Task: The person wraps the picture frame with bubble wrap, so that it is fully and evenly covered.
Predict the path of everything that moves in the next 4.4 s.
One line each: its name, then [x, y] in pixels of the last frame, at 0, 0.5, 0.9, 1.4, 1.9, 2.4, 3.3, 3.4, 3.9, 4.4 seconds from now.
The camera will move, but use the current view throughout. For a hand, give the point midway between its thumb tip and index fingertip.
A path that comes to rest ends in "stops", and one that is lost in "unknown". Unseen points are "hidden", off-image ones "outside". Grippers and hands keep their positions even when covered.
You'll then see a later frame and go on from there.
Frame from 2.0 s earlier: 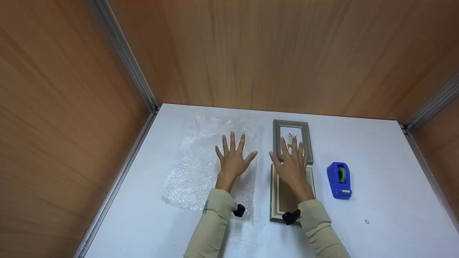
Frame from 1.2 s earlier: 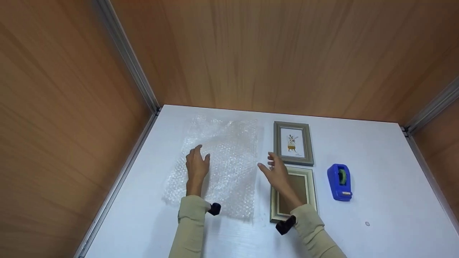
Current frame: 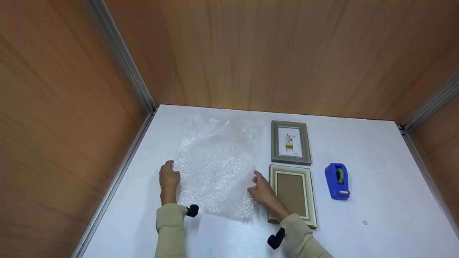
left hand: [169, 167] [171, 164] [171, 161] [173, 158] [175, 153] [184, 148] [242, 166] [247, 169] [259, 179] [266, 191]
right hand: [248, 179] [247, 185] [245, 188] [243, 189] [245, 184] [258, 172] [288, 171] [292, 173] [303, 181] [310, 190]

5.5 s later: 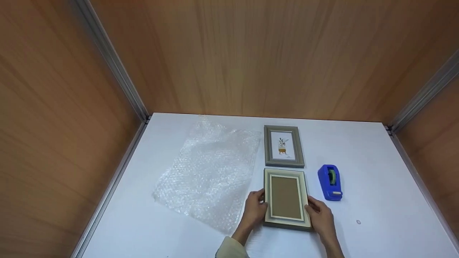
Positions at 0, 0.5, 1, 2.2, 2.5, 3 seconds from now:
empty pale green picture frame: [286, 197] [286, 196] [283, 190] [264, 173] [256, 169] [243, 164]
left hand: [262, 196] [261, 195] [259, 189] [239, 174] [232, 172] [219, 169]
right hand: [304, 201] [303, 198] [301, 194] [283, 174] [275, 170] [262, 163]

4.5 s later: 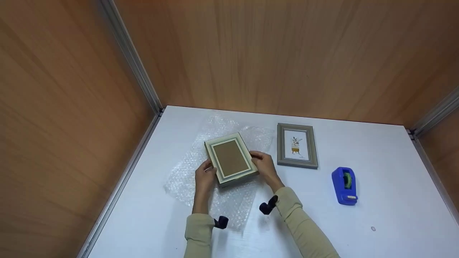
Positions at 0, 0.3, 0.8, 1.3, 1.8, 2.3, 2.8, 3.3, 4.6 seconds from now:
right hand: [247, 155] [245, 155] [245, 156] [243, 156] [243, 157] [246, 154] [268, 145] [267, 147] [246, 152]

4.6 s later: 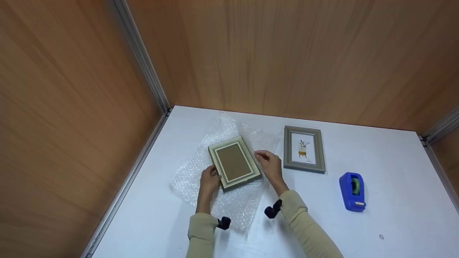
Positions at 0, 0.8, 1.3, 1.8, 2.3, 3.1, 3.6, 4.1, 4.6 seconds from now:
left hand: [214, 171] [214, 171] [214, 171] [205, 168] [166, 182] [182, 178] [193, 170] [208, 162] [224, 158]
right hand: [252, 154] [240, 163] [240, 167] stops

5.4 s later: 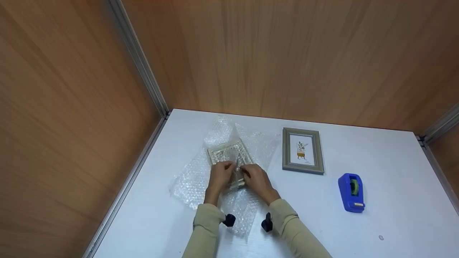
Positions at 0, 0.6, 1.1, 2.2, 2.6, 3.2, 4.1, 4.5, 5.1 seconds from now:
left hand: [232, 165] [233, 170] [233, 172] [233, 177] stops
right hand: [238, 170] [239, 170] [240, 170] [251, 184] [250, 195] [250, 200] [241, 200] [237, 207] [230, 206]

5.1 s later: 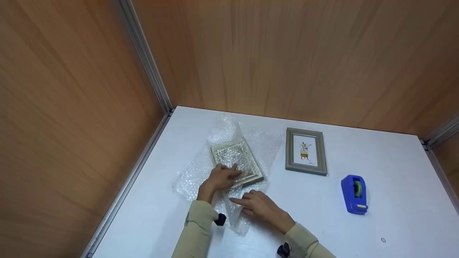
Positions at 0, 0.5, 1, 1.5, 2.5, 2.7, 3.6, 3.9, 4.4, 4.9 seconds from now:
left hand: [235, 176] [235, 175] [233, 170] [227, 161] [227, 160] [225, 159] [227, 163] [224, 166] stops
right hand: [233, 204] [230, 202] [231, 187] [232, 173] [231, 166] [237, 166] [240, 170] [240, 170] [241, 168] [227, 171]

